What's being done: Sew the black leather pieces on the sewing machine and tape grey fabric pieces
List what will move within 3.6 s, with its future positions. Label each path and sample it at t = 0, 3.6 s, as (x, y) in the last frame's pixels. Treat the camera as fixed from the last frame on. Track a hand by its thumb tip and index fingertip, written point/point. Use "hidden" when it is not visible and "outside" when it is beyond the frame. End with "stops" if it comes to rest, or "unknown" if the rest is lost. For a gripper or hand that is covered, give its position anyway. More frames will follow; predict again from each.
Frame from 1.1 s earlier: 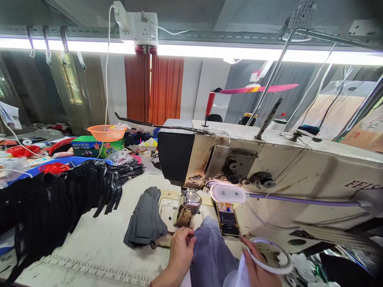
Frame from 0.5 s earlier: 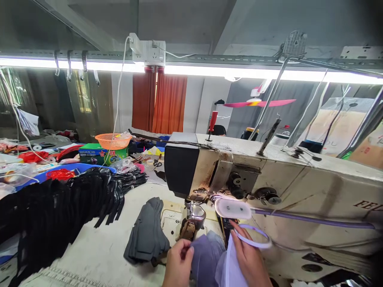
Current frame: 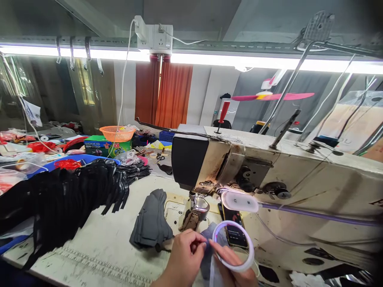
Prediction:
left hand: (203, 243)/(208, 247) (204, 255)/(212, 254)

